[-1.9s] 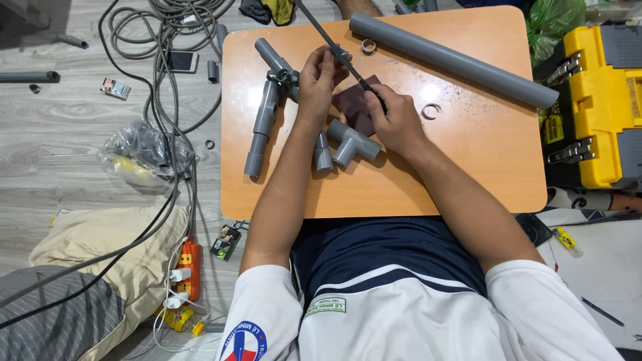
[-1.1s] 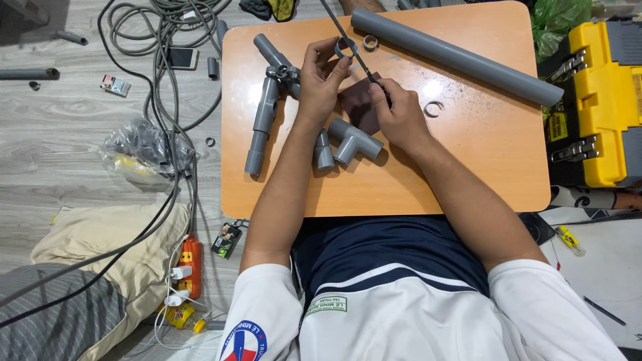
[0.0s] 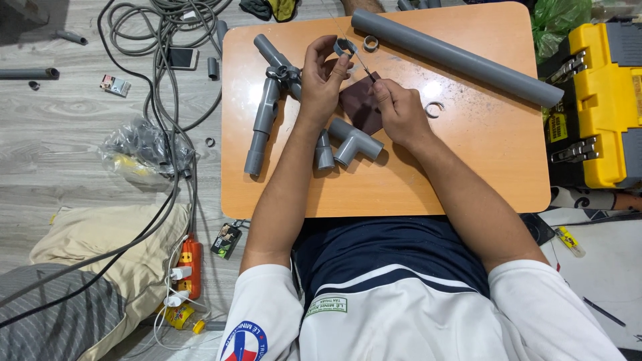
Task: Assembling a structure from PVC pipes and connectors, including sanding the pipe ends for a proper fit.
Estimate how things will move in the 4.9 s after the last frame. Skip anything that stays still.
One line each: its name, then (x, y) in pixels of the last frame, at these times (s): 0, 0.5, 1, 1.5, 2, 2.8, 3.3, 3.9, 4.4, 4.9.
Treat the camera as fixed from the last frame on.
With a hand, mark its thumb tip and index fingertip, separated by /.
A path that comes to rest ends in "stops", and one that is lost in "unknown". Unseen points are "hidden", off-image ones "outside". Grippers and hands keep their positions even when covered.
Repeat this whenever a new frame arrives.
hacksaw blade with black handle: (354, 53) (354, 52) (349, 53) (376, 47) (376, 49) (388, 43) (390, 42) (386, 44) stops
small gray PVC ring: (345, 47) (345, 48) (344, 48) (343, 53) (366, 82) (373, 80) (378, 81) (376, 88) stops
left hand: (346, 59)/(334, 39) (347, 60)/(338, 37) (340, 56)/(334, 35) (331, 51)/(339, 52) (362, 72)/(367, 80) (376, 98)/(378, 65) (382, 99)/(382, 68) (381, 102)/(384, 73) stops
right hand: (378, 86)/(371, 98) (378, 85)/(371, 99) (376, 89)/(369, 93) (385, 80)/(378, 83) (370, 92)/(375, 74) (380, 84)/(380, 82) (383, 82)/(385, 79) (380, 81)/(382, 85) stops

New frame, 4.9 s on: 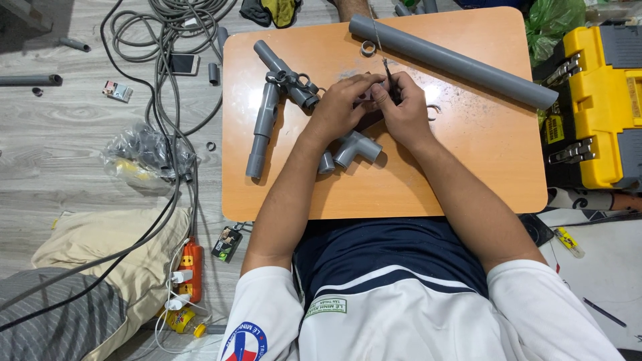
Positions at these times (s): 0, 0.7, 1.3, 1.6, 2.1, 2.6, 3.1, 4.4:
hacksaw blade with black handle: (381, 49) (363, 46) (375, 44) (387, 42) (379, 45) (375, 36) (382, 37) (420, 15)
small gray PVC ring: (371, 93) (379, 90) (374, 86) (373, 85) (372, 86) (372, 86) (372, 79) (360, 69)
left hand: (375, 105)/(383, 78) (371, 106)/(382, 78) (373, 99)/(380, 71) (377, 95)/(378, 65) (373, 96)/(377, 68) (370, 98)/(374, 71) (363, 91)/(374, 64) (370, 76)/(363, 58)
right hand: (374, 83)/(381, 91) (366, 91)/(378, 93) (377, 83)/(382, 87) (386, 80)/(384, 84) (382, 85)/(378, 90) (381, 85)/(378, 91) (383, 79)/(382, 87) (413, 66)/(398, 76)

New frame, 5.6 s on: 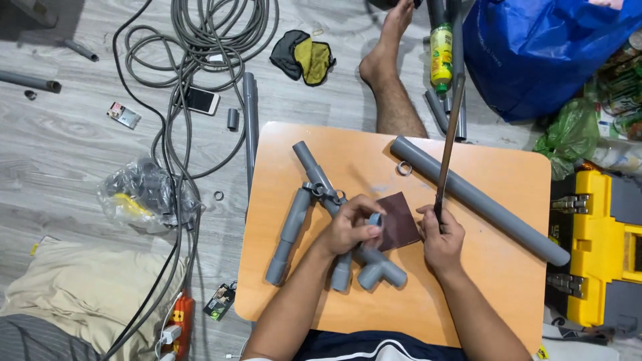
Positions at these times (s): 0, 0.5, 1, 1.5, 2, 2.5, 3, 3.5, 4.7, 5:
hacksaw blade with black handle: (448, 148) (429, 151) (447, 166) (437, 166) (421, 173) (433, 174) (445, 158) (446, 151) (406, 203) (416, 198)
small gray PVC ring: (374, 221) (361, 255) (369, 251) (367, 250) (357, 258) (353, 247) (356, 247) (353, 253) (345, 223) (353, 223)
left hand: (377, 231)/(380, 211) (351, 258)/(369, 248) (356, 256)/(374, 246) (356, 253)/(375, 246) (345, 261)/(364, 252) (344, 252)/(358, 238) (342, 251)/(366, 237) (346, 257)/(361, 241) (337, 227)/(352, 207) (345, 231)/(355, 209)
right hand: (430, 211)/(418, 213) (416, 216)/(407, 218) (423, 226)/(416, 224) (417, 230)/(410, 226) (406, 235)/(401, 232) (411, 236)/(403, 234) (416, 220)/(406, 221) (418, 220)/(406, 222) (405, 227)/(397, 229) (410, 229)/(404, 221)

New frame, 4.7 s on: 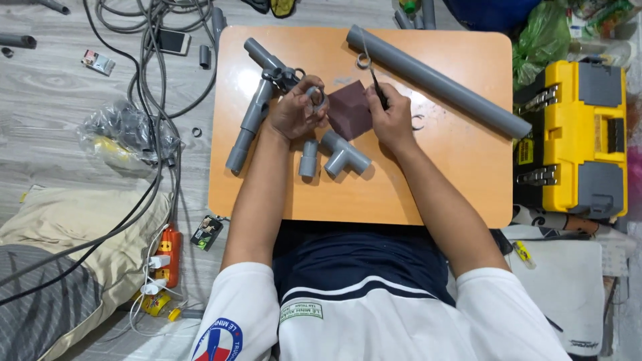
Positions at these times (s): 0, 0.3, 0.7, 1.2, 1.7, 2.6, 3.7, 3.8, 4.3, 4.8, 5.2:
hacksaw blade with black handle: (369, 63) (378, 54) (370, 63) (361, 64) (357, 65) (356, 68) (337, 76) stops
small gray PVC ring: (315, 96) (321, 91) (334, 85) (330, 87) (333, 85) (326, 70) (330, 69) (330, 70) (330, 71) (328, 72) (324, 75)
left hand: (307, 98)/(321, 81) (313, 98)/(322, 77) (341, 101)/(335, 78) (337, 98)/(328, 86) (339, 92)/(338, 82) (332, 85)/(332, 84) (329, 80)/(332, 80) (328, 81)/(332, 80) (329, 81)/(332, 81) (335, 82)/(329, 79) (328, 77)/(314, 68)
right hand: (370, 90)/(364, 96) (375, 90)/(370, 86) (386, 106)/(387, 103) (380, 106)/(379, 102) (378, 106)/(378, 102) (381, 104)/(380, 101) (375, 104)/(378, 99) (375, 104)/(379, 98) (375, 105)/(380, 97) (374, 105)/(376, 100) (373, 104)/(373, 103)

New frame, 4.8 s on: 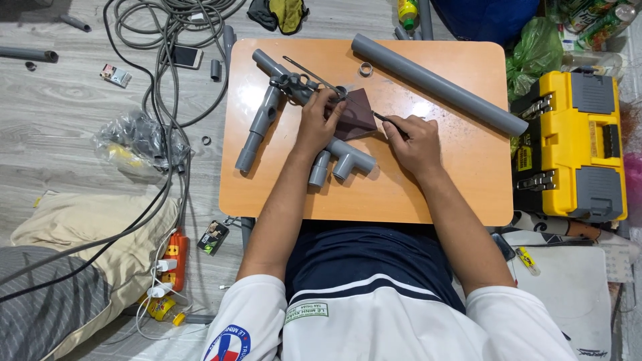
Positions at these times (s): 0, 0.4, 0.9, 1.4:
left hand: (345, 102)/(340, 99) (339, 97)/(326, 89) (334, 95)/(325, 92) (341, 100)/(323, 86)

